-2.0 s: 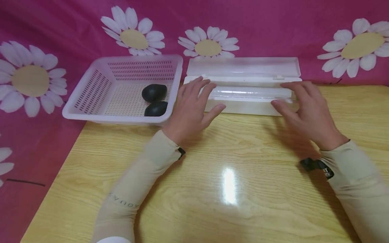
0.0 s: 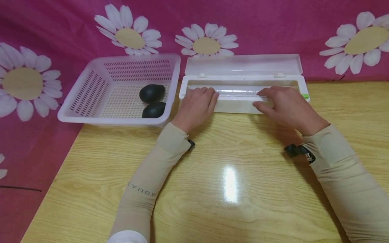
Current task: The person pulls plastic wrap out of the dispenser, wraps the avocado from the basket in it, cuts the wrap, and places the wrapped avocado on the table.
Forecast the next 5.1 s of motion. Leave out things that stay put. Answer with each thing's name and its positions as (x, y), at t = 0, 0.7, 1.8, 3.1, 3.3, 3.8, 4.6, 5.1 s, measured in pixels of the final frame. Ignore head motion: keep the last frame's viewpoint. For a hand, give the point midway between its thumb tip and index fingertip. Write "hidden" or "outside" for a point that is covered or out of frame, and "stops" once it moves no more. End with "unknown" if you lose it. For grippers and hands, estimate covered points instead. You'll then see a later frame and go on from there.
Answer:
left hand: (217, 98) (215, 96) (215, 90) (210, 89) (212, 93) (208, 91) (204, 90) (202, 86)
right hand: (256, 101) (257, 101) (264, 89) (272, 89) (273, 90) (275, 89) (281, 90) (286, 85)

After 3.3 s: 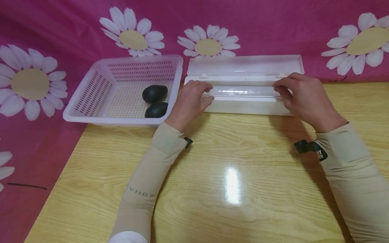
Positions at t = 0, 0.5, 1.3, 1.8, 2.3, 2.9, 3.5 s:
clear plastic wrap: (242, 90) (242, 90) (243, 90) (244, 86) (245, 85) (246, 82) (249, 75)
left hand: (213, 93) (210, 92) (206, 91) (204, 86) (201, 85) (197, 80) (191, 65)
right hand: (275, 90) (277, 90) (283, 90) (288, 86) (295, 81) (306, 75) (323, 62)

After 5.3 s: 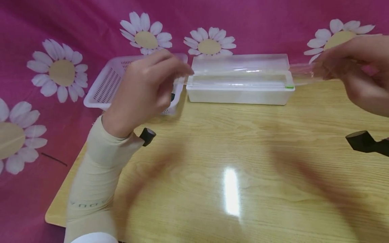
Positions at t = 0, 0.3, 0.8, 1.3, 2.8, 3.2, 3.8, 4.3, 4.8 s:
clear plastic wrap: (246, 78) (243, 95) (239, 123) (237, 133) stops
left hand: (184, 75) (186, 103) (193, 147) (199, 162) (200, 168) (201, 166) (197, 166) stops

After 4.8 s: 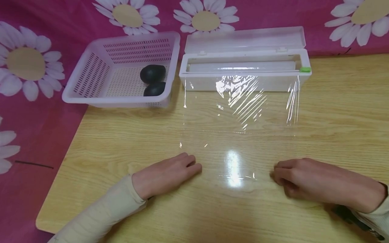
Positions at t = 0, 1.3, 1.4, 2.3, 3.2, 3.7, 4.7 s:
dark green avocado: (155, 90) (155, 90) (155, 90) (155, 90) (155, 90) (156, 89) (152, 74)
left hand: (194, 171) (207, 145) (207, 142) (180, 107) (161, 87) (164, 91) (158, 76)
right hand: (282, 182) (260, 136) stops

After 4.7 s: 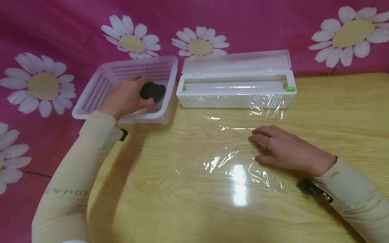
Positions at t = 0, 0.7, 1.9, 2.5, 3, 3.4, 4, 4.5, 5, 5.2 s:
dark green avocado: (151, 92) (172, 98) (215, 139) (221, 146) (222, 153) (222, 155) (221, 158) (222, 161) stops
left hand: (157, 93) (181, 98) (222, 141) (229, 148) (231, 155) (231, 156) (226, 156) (227, 159) stops
right hand: (252, 147) (251, 147) (252, 147) (252, 147) (252, 147) (251, 146) (251, 147) (252, 146) (250, 147) (245, 150)

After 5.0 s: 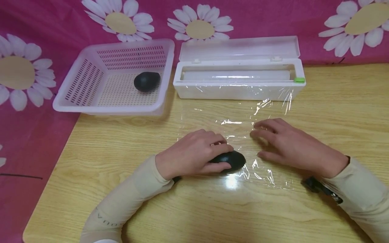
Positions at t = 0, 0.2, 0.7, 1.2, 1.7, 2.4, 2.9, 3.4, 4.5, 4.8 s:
dark green avocado: (227, 161) (227, 161) (228, 160) (228, 154) (231, 149) (229, 152) (229, 155) stops
left hand: (232, 158) (232, 157) (229, 155) (217, 161) (220, 156) (218, 158) (217, 158) (217, 159) (183, 178) (178, 169)
right hand: (254, 143) (249, 147) (237, 159) (240, 153) (242, 151) (241, 152) (240, 154) (241, 157) (274, 185) (275, 180)

